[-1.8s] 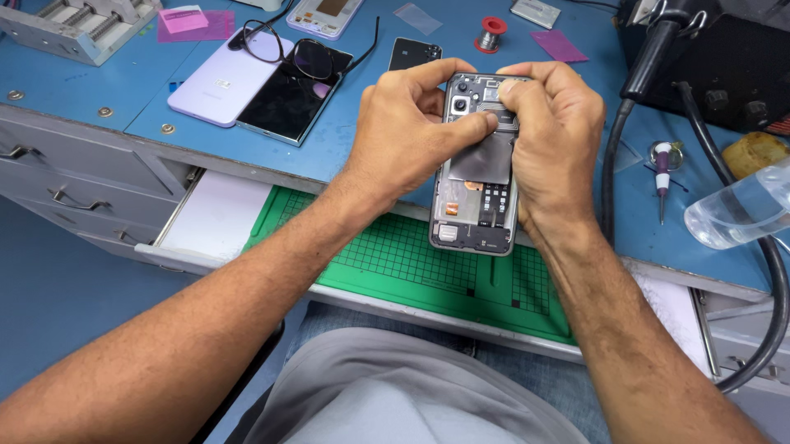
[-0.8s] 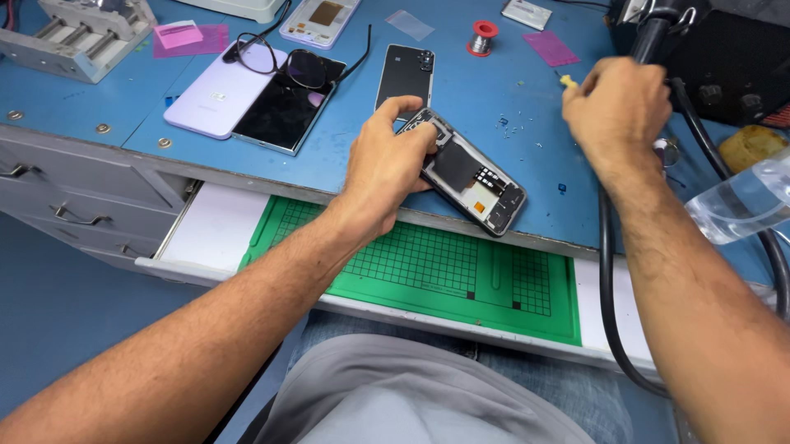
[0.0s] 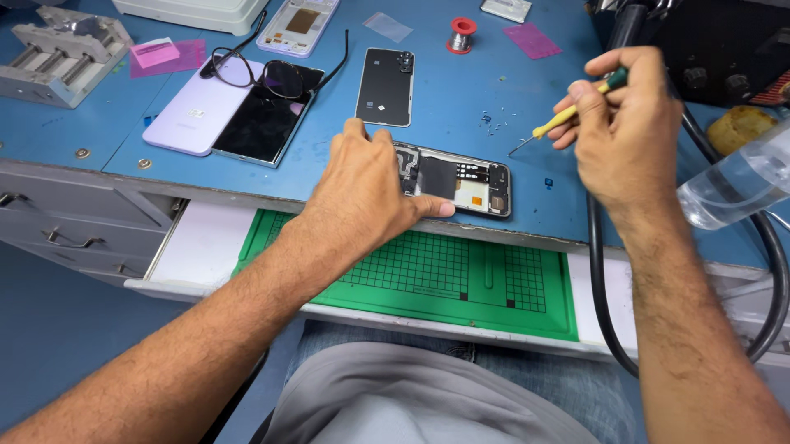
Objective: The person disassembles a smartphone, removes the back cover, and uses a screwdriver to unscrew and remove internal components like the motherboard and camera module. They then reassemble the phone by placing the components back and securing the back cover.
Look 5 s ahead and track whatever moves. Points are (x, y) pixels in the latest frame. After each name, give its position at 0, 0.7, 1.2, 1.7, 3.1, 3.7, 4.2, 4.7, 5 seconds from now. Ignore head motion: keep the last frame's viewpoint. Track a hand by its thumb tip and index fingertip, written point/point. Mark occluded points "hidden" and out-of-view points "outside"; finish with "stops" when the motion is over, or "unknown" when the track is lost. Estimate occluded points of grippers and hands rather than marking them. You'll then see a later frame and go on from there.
yellow screwdriver with green cap: (569, 113) (607, 95) (613, 81) (614, 79) (564, 121) (558, 121) (553, 117) (558, 86) (552, 67)
left hand: (448, 216)/(384, 151) (522, 148)/(515, 133) (518, 126)/(512, 117) (521, 134)/(509, 123) (477, 112)/(486, 94) (474, 104)/(495, 93) (473, 140)/(484, 117) (472, 137)/(488, 116) (479, 129)/(495, 127)
right hand: (579, 78)/(591, 73) (640, 52)/(648, 44) (649, 46)/(657, 40) (649, 46)/(660, 15) (552, 97)/(565, 45) (548, 102)/(557, 37) (546, 101)/(553, 37) (546, 84)/(566, 6) (559, 51)/outside

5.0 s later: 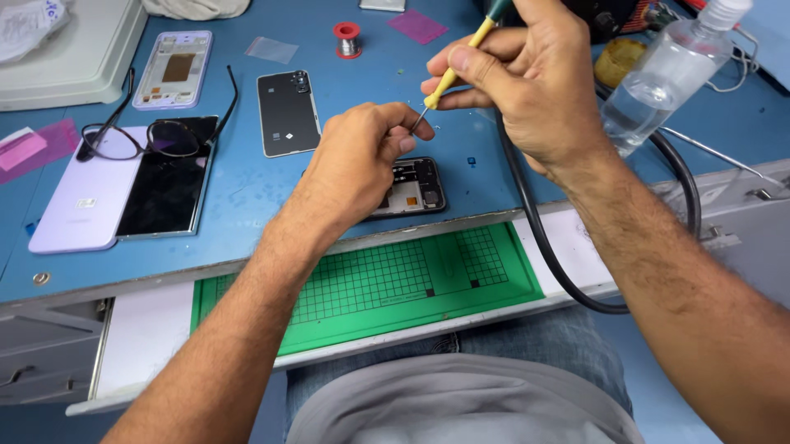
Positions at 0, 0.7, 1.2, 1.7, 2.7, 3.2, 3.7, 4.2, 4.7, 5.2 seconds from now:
yellow screwdriver with green cap: (459, 64) (462, 63) (480, 97) (443, 115) (447, 123) (445, 122) (441, 129) (443, 129) (454, 120) (495, 107)
left hand: (409, 135)/(424, 129) (419, 139)/(433, 135) (415, 147)/(442, 108) (390, 166)/(416, 122) (363, 251)/(325, 124) (365, 246)/(323, 129) (366, 147)/(379, 124) (400, 129)/(409, 121) (379, 120)/(388, 108) (438, 180)/(446, 172)
right hand: (462, 47)/outside (458, 54)/outside (468, 87)/(466, 24) (439, 107)/(420, 48) (433, 103)/(427, 45) (440, 108)/(432, 48) (433, 116)/(420, 58) (433, 113)/(419, 57) (452, 86)/(443, 35) (494, 77)/(494, 27)

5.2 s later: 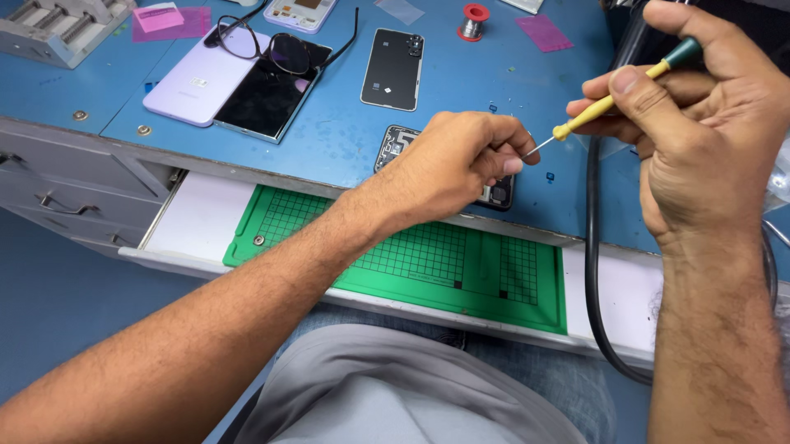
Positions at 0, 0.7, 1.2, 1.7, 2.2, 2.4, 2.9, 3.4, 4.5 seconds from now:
yellow screwdriver with green cap: (612, 99) (591, 86) (570, 121) (586, 124) (579, 128) (572, 129) (578, 124) (617, 93) (610, 129)
left hand: (520, 160)/(529, 156) (521, 145)/(541, 126) (499, 158)/(525, 134) (503, 83)/(515, 69) (509, 93)/(525, 87) (512, 64)/(535, 39) (502, 130)/(519, 116) (527, 157)/(540, 157) (523, 165)/(551, 169)
right hand: (625, 65)/(646, 13) (599, 63)/(602, 23) (565, 99)/(572, 58) (574, 113)/(598, 50) (575, 117)/(588, 58) (566, 115)/(580, 53) (588, 96)/(603, 40) (625, 60)/(646, 6) (617, 111)/(630, 57)

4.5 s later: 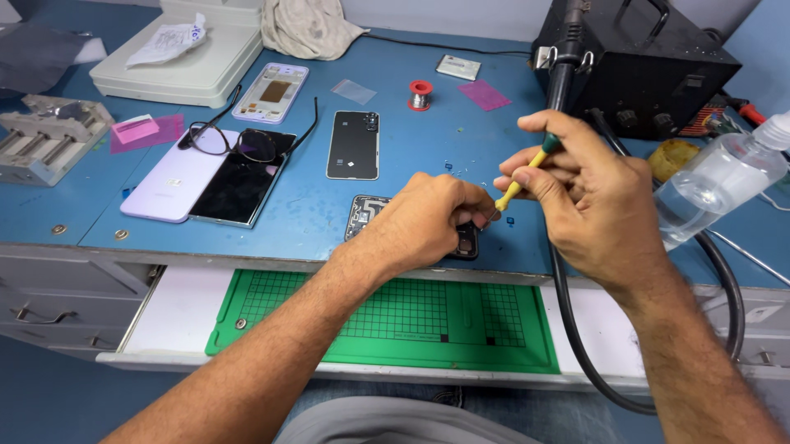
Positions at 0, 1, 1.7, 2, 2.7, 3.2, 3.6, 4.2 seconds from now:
yellow screwdriver with green cap: (521, 181) (505, 187) (503, 177) (499, 184) (535, 137) (531, 138) (523, 138) (539, 132)
left hand: (465, 217)/(490, 217) (443, 224)/(475, 219) (442, 149)/(450, 139) (436, 153)/(452, 143) (466, 192)/(475, 185) (473, 199)/(490, 194) (475, 193)/(491, 193) (472, 185)/(491, 181)
right hand: (522, 167)/(520, 125) (500, 182)/(496, 140) (493, 175)/(497, 115) (492, 171)/(496, 116) (538, 119)/(550, 70) (532, 116)/(541, 66) (531, 125)/(535, 71) (551, 115)/(558, 70)

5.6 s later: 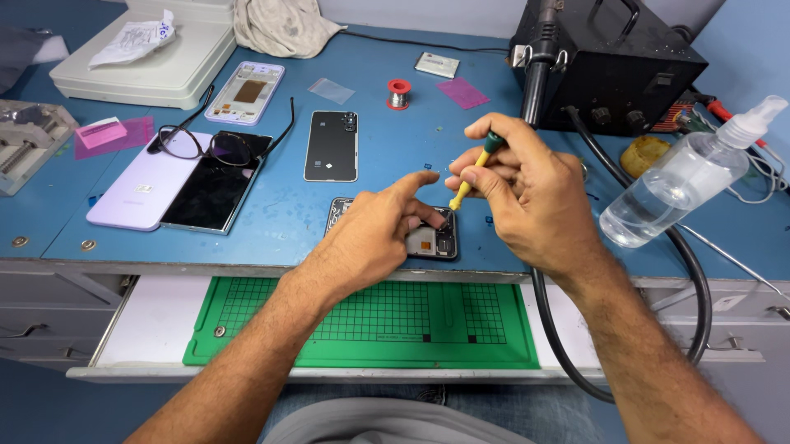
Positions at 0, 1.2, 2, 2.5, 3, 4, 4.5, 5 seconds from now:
yellow screwdriver with green cap: (472, 178) (457, 194) (465, 200) (457, 198) (492, 158) (501, 167) (493, 191) (487, 202)
left hand: (411, 222)/(437, 178) (451, 153)/(448, 147) (405, 178)/(416, 167) (409, 226)/(416, 213) (430, 218)/(441, 210) (446, 225)/(466, 223) (429, 246)/(461, 216) (422, 250)/(450, 212)
right hand: (468, 168)/(466, 136) (445, 186)/(438, 139) (450, 192)/(452, 144) (447, 183)/(448, 137) (496, 136)/(503, 86) (509, 150)/(505, 106) (497, 179)/(487, 147) (488, 191)/(478, 158)

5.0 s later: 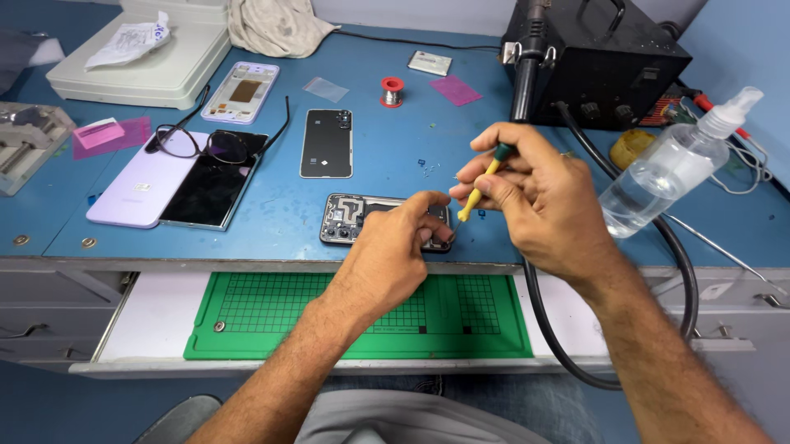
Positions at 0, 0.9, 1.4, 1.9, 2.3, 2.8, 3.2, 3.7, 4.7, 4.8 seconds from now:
yellow screwdriver with green cap: (481, 187) (475, 202) (463, 196) (472, 196) (476, 202) (474, 196) (538, 138) (535, 86) (465, 192) (464, 194)
left hand: (420, 237)/(447, 200) (432, 262)/(447, 205) (433, 262)/(443, 198) (429, 260)/(440, 196) (434, 258)/(440, 186) (409, 183)/(434, 154) (425, 156)/(430, 148) (459, 140)/(469, 135) (421, 234)/(443, 231) (417, 236)/(442, 232)
right hand: (482, 177)/(473, 146) (466, 195)/(461, 148) (462, 189)/(450, 140) (469, 190)/(461, 136) (469, 193)/(471, 138) (473, 186)/(467, 132) (551, 117)/(567, 66) (552, 64)/(573, 12) (464, 186)/(461, 151) (463, 189)/(461, 154)

